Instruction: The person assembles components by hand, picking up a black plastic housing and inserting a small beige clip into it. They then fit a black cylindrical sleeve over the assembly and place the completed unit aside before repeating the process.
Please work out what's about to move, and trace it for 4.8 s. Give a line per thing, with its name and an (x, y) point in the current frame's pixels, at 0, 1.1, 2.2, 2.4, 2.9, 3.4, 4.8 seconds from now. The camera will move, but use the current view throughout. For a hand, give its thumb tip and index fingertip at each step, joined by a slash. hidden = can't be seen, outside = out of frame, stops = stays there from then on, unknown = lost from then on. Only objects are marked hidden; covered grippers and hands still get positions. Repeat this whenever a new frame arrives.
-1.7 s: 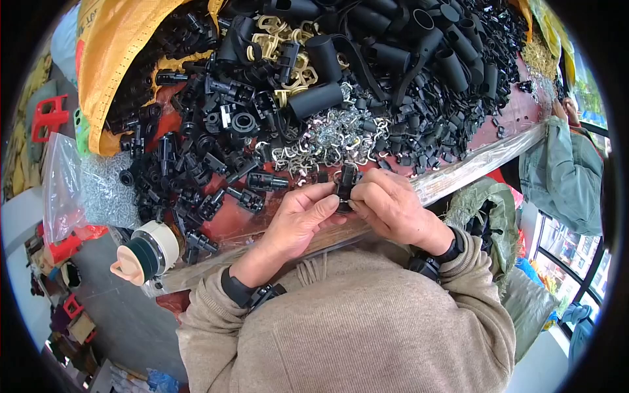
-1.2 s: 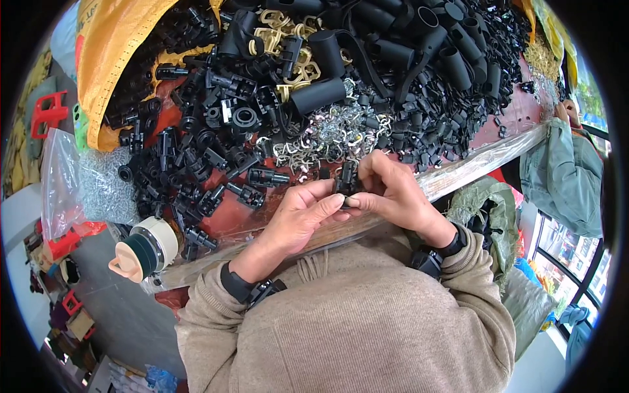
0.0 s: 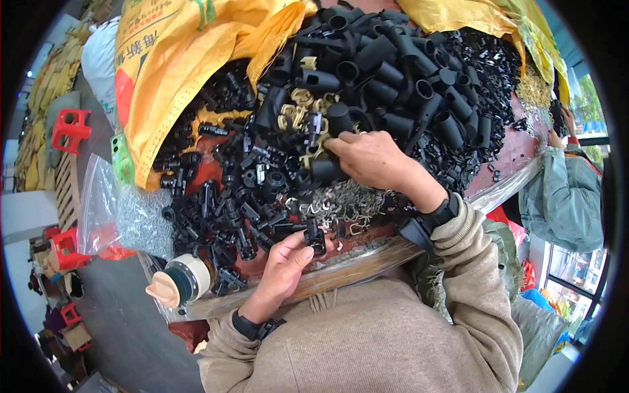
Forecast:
black plastic housing: (314, 237) (333, 228) (350, 231) (347, 236) (346, 246) (351, 249) (368, 236)
beige plastic clip: (313, 156) (372, 204) (379, 237) (373, 240) (360, 248) (352, 244) (366, 247)
left hand: (311, 249)/(321, 230) (332, 240)/(340, 219) (347, 246)/(356, 231) (344, 249)/(351, 232) (340, 251)/(349, 239) (341, 246)/(348, 234) (363, 250)/(370, 244)
right hand: (347, 158)/(337, 147) (377, 204)/(372, 215) (392, 233)/(388, 227) (383, 241)/(375, 239) (368, 247)/(365, 244) (367, 239)/(363, 243) (378, 241)/(378, 236)

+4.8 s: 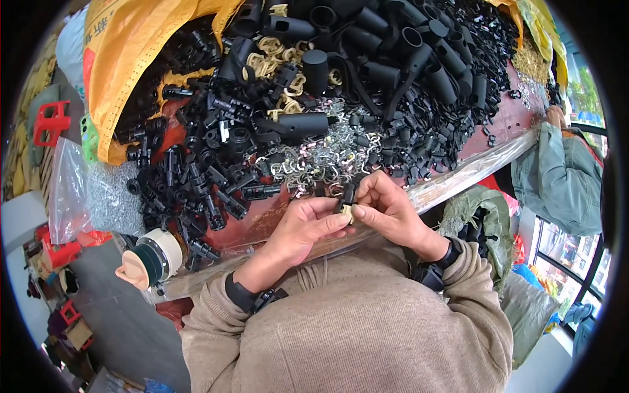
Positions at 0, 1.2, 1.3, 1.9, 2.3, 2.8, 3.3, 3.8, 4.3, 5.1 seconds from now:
black plastic housing: (348, 198) (344, 191) (344, 191) (341, 197) (337, 199) (333, 203) (332, 205) (333, 218) (332, 217) (337, 220)
beige plastic clip: (346, 211) (346, 204) (345, 204) (336, 206) (333, 210) (328, 213) (324, 212) (334, 218) (333, 214) hidden
black cylindrical sleeve: (441, 84) (441, 84) (441, 84) (441, 84) (441, 84) (441, 84) (452, 105) (372, 220) (362, 217) (361, 230)
small black plastic button: hidden (359, 201) (356, 203) (345, 203) hidden hidden hidden hidden hidden hidden
left hand: (343, 215)/(352, 208) (340, 206)/(347, 194) (339, 207)/(346, 194) (340, 211)/(349, 204) (331, 212)/(341, 208) (328, 214)/(333, 203) (324, 213)/(331, 197) (341, 228)/(345, 209) (339, 217)/(343, 209) (342, 225)/(338, 188)
right hand: (359, 204)/(360, 198) (368, 196)/(365, 191) (364, 199)/(361, 195) (349, 211)/(348, 198) (366, 196)/(366, 183) (426, 144)/(431, 135) (444, 112)/(458, 91) (373, 246)/(359, 208) (356, 236)/(348, 217) (371, 264)/(328, 205)

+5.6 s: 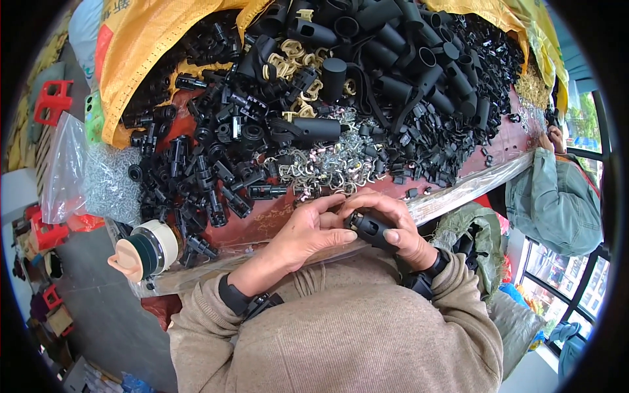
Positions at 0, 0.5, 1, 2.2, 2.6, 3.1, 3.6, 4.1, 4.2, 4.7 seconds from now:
black cylindrical sleeve: (374, 231) (461, 248) hidden hidden hidden hidden hidden hidden hidden hidden
black plastic housing: (267, 192) (267, 192) (267, 192) (264, 193) (266, 199) (285, 208) (281, 210) (280, 213) (285, 215) (318, 210)
left hand: (352, 237)/(350, 198) (325, 226)/(317, 184) (278, 208)/(271, 179) (261, 205)/(259, 185) (273, 206)/(269, 191) (301, 209)/(294, 209) (301, 212)/(295, 208) (297, 213)/(295, 202) (302, 215)/(299, 204) (308, 219)/(318, 198)
right hand: (393, 236)/(350, 206) (461, 250)/(449, 232) (378, 210)/(375, 197) (342, 192)/(347, 188) (339, 192)/(342, 184) (336, 188)/(340, 182) (333, 190)/(338, 184) (336, 188)/(341, 182) (338, 190)/(342, 183) (387, 185)/(386, 178)

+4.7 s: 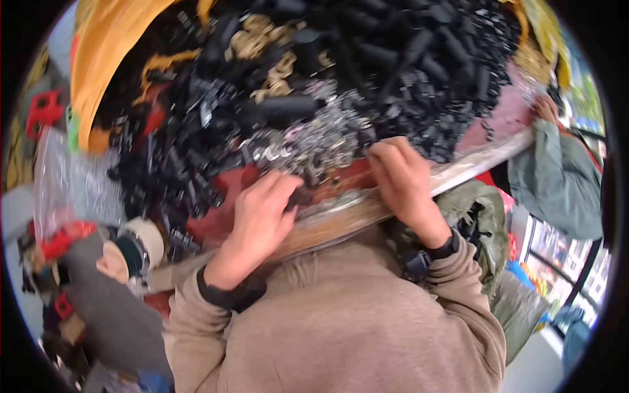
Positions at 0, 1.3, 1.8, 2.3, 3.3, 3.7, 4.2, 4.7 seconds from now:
black plastic housing: (296, 197) (307, 199) (286, 184) (295, 189) (297, 199) (307, 191) (332, 181) (269, 186)
left hand: (288, 207)/(295, 185) (316, 200)/(316, 188) (308, 193)/(309, 178) (312, 198)/(313, 180) (292, 202)/(312, 185) (302, 197)/(319, 186) (332, 196)/(341, 186) (257, 195)/(275, 182)
right hand: (370, 165)/(368, 157) (333, 190)/(327, 195) (328, 192)/(325, 196) (325, 192)/(326, 191) (326, 204)/(328, 199) (318, 207)/(314, 201) (337, 196)/(343, 196) (320, 178)/(320, 171)

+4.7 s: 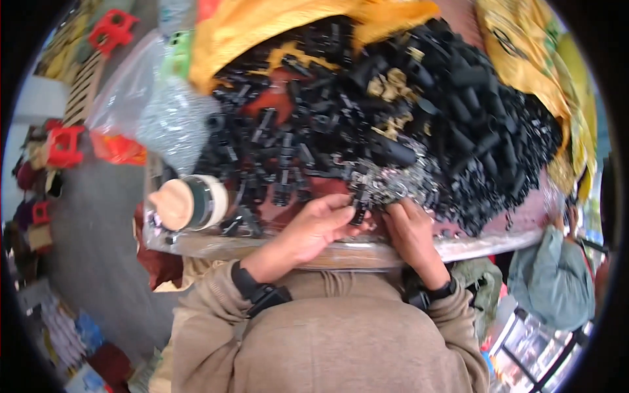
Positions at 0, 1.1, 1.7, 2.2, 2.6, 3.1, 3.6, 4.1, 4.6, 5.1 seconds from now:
black plastic housing: (362, 206) (367, 208) (383, 216) (385, 223) (379, 210) (382, 218) (380, 217) (382, 214) (383, 218) (385, 223)
U-shaped metal clip: hidden hidden (392, 222) hidden hidden hidden hidden (384, 222) (385, 233) hidden
left hand: (351, 209)/(364, 205) (357, 211)/(368, 209) (372, 217)/(384, 211) (374, 226)/(387, 222) (370, 215)/(383, 211) (370, 220)/(384, 216) (369, 217)/(381, 216) (373, 217)/(382, 213) (375, 222)/(384, 221) (379, 229)/(386, 229)
right hand: (389, 217)/(392, 211) (404, 215)/(408, 214) (400, 216)/(393, 221) (393, 222)/(387, 230) (392, 218)/(387, 209) (394, 218)/(387, 208) (387, 227)/(392, 221) (394, 222)/(393, 226) (389, 231)/(395, 227) (385, 240)/(391, 236)

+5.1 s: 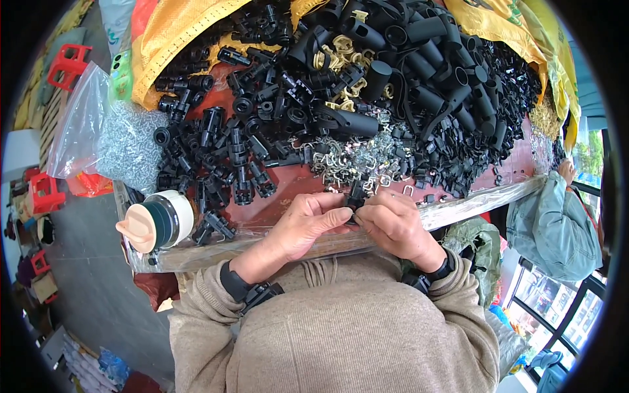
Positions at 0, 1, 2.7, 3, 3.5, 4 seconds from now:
black plastic housing: (355, 199) (330, 164) (358, 191) (349, 181) (338, 180) (349, 184)
beige plastic clip: (341, 104) (346, 101) (357, 186) (348, 187) (339, 189) (346, 190)
left hand: (348, 208)/(359, 205) (320, 172)/(332, 168) (351, 194)/(359, 195) (347, 190)/(354, 192) (338, 191)/(343, 183) (346, 195)/(354, 191)
right hand: (359, 218)/(364, 213) (356, 115)/(351, 105) (358, 184)/(364, 187) (370, 192)/(377, 190) (359, 204)/(365, 201) (358, 203)/(356, 181)

